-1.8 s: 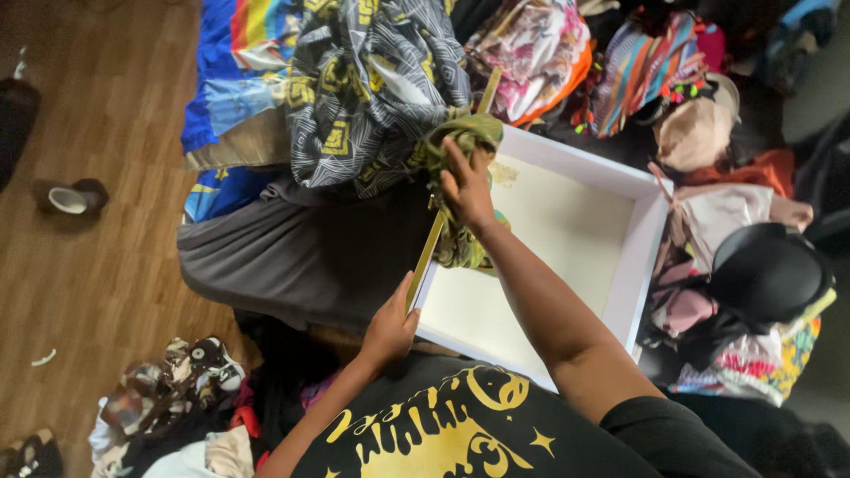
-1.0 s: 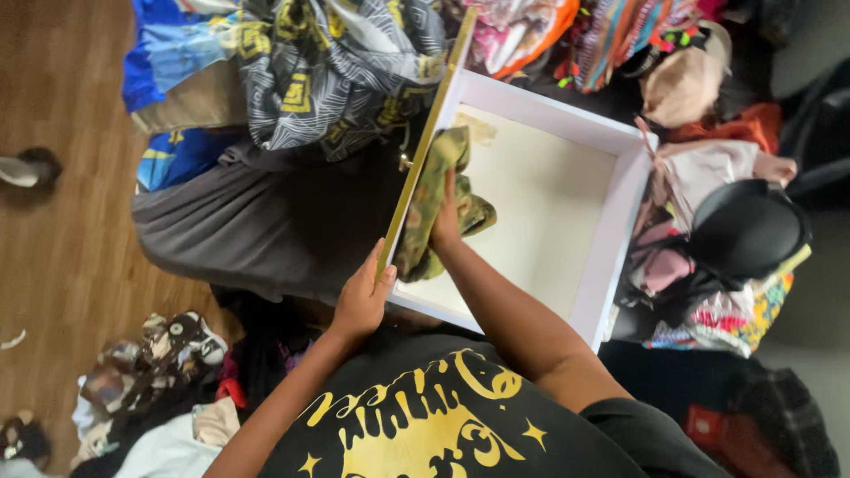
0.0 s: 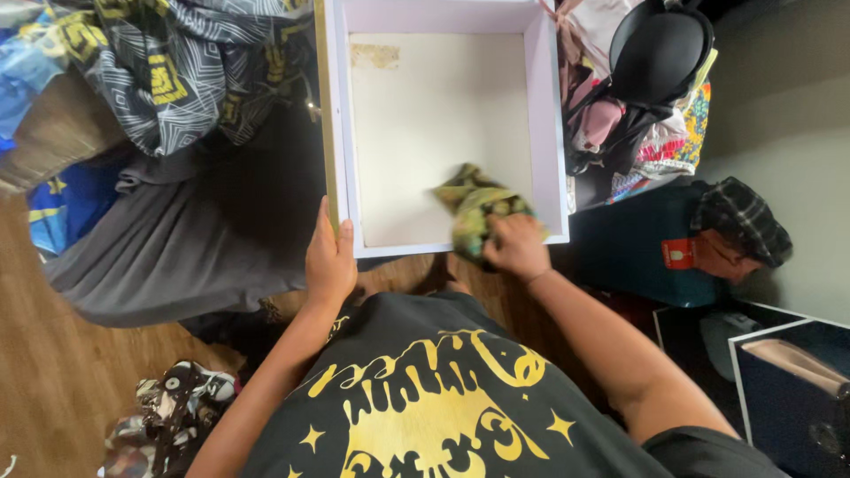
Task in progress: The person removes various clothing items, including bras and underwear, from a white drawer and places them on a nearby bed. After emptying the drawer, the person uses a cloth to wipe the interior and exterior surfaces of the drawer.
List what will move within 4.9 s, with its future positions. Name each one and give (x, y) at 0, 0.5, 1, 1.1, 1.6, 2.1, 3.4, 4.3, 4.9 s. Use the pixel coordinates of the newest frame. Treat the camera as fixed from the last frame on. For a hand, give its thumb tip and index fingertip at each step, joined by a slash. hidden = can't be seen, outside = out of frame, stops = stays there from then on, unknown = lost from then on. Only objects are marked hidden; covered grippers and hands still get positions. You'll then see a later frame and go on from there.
white drawer with yellow-edged front: (441, 130) (447, 126) (451, 128) (449, 128) (451, 127) (443, 131) (403, 124) (451, 355) (471, 429)
green camouflage cloth: (483, 212) (442, 221) (497, 173) (500, 141) (523, 186) (531, 246) (573, 193) (529, 328) (572, 382)
small black garment: hidden hidden hidden hidden hidden hidden hidden (253, 236) (321, 310)
left hand: (347, 222)/(324, 197) (344, 221)/(322, 200) (344, 218)/(323, 195) (343, 219)/(323, 196) (349, 147)/(315, 125) (348, 136)/(333, 119) (292, 265)/(281, 276) outside/(397, 415) outside/(418, 457)
right hand: (489, 242)/(491, 218) (399, 249)/(410, 232) (496, 168)/(493, 146) (502, 148)/(495, 124) (553, 182)/(561, 151) (564, 242)/(557, 234) (570, 162)/(602, 148) (561, 317)/(569, 302) (642, 386)/(625, 379)

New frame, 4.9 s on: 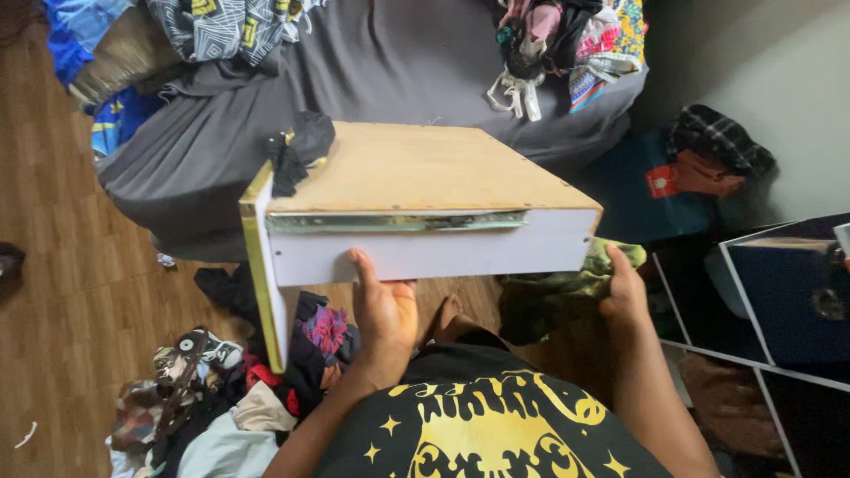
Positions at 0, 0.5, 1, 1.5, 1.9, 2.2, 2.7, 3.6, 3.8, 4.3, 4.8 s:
white drawer with yellow-edged front: (418, 202) (422, 221) (398, 231) (392, 226) (394, 226) (400, 232) (409, 226) (406, 220) (407, 228) (406, 237) (402, 238)
green camouflage cloth: (560, 289) (634, 175) (453, 252) (437, 229) (438, 196) (436, 186) (463, 36) (459, 137) (487, 35) (401, 123) (367, 137)
small black garment: (303, 149) (305, 179) (314, 196) (347, 153) (486, 62) stops
left hand: (350, 253)/(375, 240) (357, 290)/(363, 265) (369, 303)/(361, 286) (372, 301)/(374, 283) (368, 302)/(369, 283) (367, 307)/(371, 286) (365, 311)/(368, 289) (358, 302)/(353, 285) (357, 316)/(366, 297) (360, 309)/(366, 294) (363, 303)/(368, 289)
right hand: (612, 245)/(599, 249) (680, 124)/(660, 125) (359, 208)/(349, 182) (374, 107)/(369, 108) (441, 198)/(417, 180) (469, 166)/(440, 143) (505, 35)/(481, 3) (484, 142)/(462, 137) (523, 12)/outside (407, 89)/(392, 88) (408, 139)/(397, 139)

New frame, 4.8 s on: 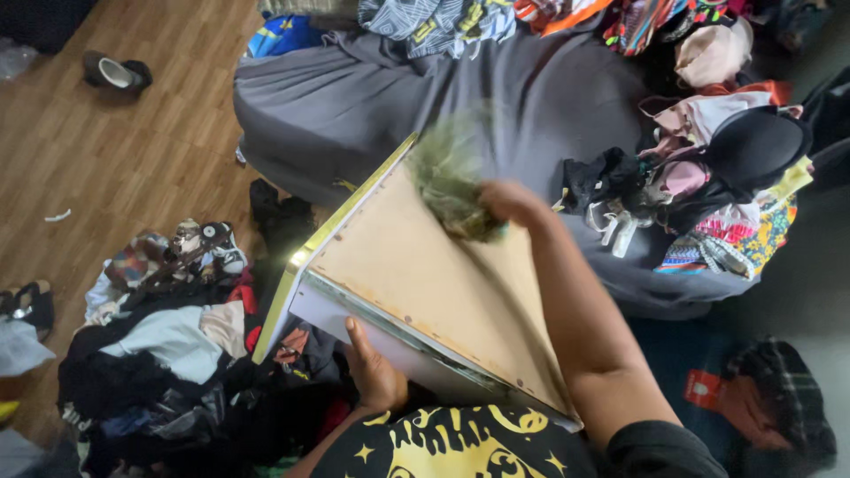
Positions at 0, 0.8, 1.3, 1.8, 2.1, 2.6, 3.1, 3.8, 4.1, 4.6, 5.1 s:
white drawer with yellow-edged front: (422, 289) (429, 296) (427, 303) (425, 275) (430, 292) (438, 242) (472, 202) (479, 146) (501, 117) (468, 64) (528, 30)
green camouflage cloth: (454, 179) (503, 211) (467, 294) (526, 371) (680, 441) (640, 353) (640, 395) (699, 216) (705, 168) (645, 103) outside
left hand: (352, 324)/(366, 310) (354, 323)/(359, 309) (345, 324)/(346, 304) (345, 313)/(364, 293) (350, 302)/(363, 277) (363, 233)/(377, 218) (397, 167)/(394, 158) (335, 144)/(277, 116) (364, 86)/(355, 75) (364, 77)/(344, 4) (367, 78)/outside
right hand: (487, 204)/(478, 197) (552, 200)/(529, 176) (567, 308)/(540, 285) (527, 412)/(506, 352) (704, 454)/(693, 395) (679, 370)/(680, 335) (659, 426)/(701, 416) (656, 234)/(707, 214) (659, 199)/(706, 161) (592, 140)/(624, 62) outside

